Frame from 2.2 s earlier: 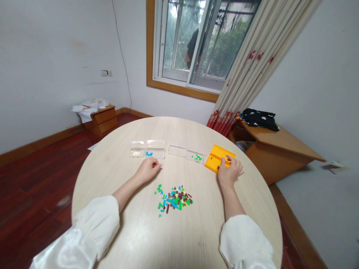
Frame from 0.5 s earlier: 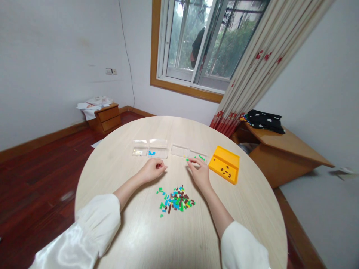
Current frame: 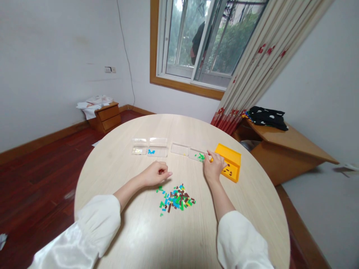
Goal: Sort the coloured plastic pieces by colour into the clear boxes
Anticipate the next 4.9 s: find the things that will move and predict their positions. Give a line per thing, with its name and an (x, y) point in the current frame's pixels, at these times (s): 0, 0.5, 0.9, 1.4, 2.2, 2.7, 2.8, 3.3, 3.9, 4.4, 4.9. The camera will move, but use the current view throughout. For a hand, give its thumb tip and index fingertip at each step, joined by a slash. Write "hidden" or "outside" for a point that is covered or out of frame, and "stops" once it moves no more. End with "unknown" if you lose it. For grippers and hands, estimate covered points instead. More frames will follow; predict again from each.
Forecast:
brown plastic piece: hidden hidden hidden (180, 190) (172, 174) (173, 174) (175, 173) (231, 162) hidden hidden hidden
brown plastic piece: hidden hidden hidden hidden (183, 183) (183, 183) (183, 183) (183, 183) (183, 183) (183, 184) (231, 162)
left hand: (171, 174)/(163, 178) (169, 176)/(166, 179) (177, 187)/(181, 189) (177, 190)/(180, 192) (171, 173)/(173, 175) (167, 167)/(168, 169) (166, 166)/(167, 168) (163, 165)/(158, 170) (164, 165)/(160, 170) (166, 167)/(166, 170) (167, 167)/(167, 170)
right hand: (207, 153)/(206, 152) (208, 153)/(206, 152) (207, 153)/(205, 152) (206, 153)/(205, 153) (183, 165)/(181, 166) (173, 174)/(171, 175) (177, 168)/(176, 170) (233, 161)/(231, 161) (187, 181)/(185, 180) (183, 184)/(182, 187) (233, 162)/(229, 163)

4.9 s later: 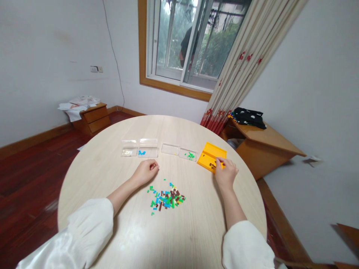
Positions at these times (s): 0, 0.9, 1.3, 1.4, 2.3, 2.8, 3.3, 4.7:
tiny green plastic piece: (164, 179) (164, 179) (165, 180) (166, 179) (192, 152) hidden hidden hidden
blue plastic piece: (148, 191) (148, 191) (148, 191) (148, 191) (149, 193) (150, 185) (145, 156) hidden
left hand: (157, 167)/(158, 170) (160, 168)/(156, 175) (155, 186)/(153, 183) (153, 192)/(153, 185) (152, 196)/(147, 191) (151, 186)/(150, 186) (154, 162)/(150, 166) (150, 158)/(144, 166)
right hand: (219, 159)/(216, 160) (183, 168)/(180, 167) (164, 181)/(163, 183) (167, 176)/(166, 179) (193, 151)/(192, 149) (192, 151)/(191, 150) (188, 153)/(186, 152) (155, 175)/(152, 169)

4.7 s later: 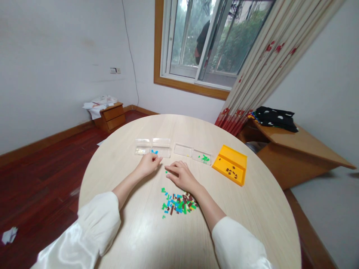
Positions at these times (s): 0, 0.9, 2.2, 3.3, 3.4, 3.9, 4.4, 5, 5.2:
green plastic brick: (163, 190) (163, 190) (169, 172) hidden hidden hidden hidden hidden hidden
small green plastic piece: (167, 194) (167, 194) (167, 194) (169, 178) (170, 174) (171, 172) (210, 156) hidden hidden
small blue plastic piece: hidden hidden hidden (170, 190) (170, 190) (170, 190) (170, 190) (169, 184) (161, 155)
left hand: (162, 158)/(156, 166) (166, 182)/(166, 181) (165, 166)/(158, 170) (167, 178)/(169, 180) (168, 174)/(169, 176) (171, 171)/(171, 173) (171, 194)/(173, 192) (168, 183)/(170, 185) (163, 160)/(165, 160)
right hand: (167, 176)/(164, 169) (210, 154)/(208, 153) (171, 171)/(170, 172) (181, 164)/(180, 163) (175, 170)/(175, 168) (171, 172)/(171, 173) (211, 155)/(210, 157) stops

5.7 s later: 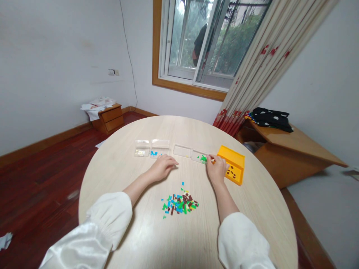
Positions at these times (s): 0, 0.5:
left hand: (173, 166)/(178, 166) (180, 179)/(182, 183)

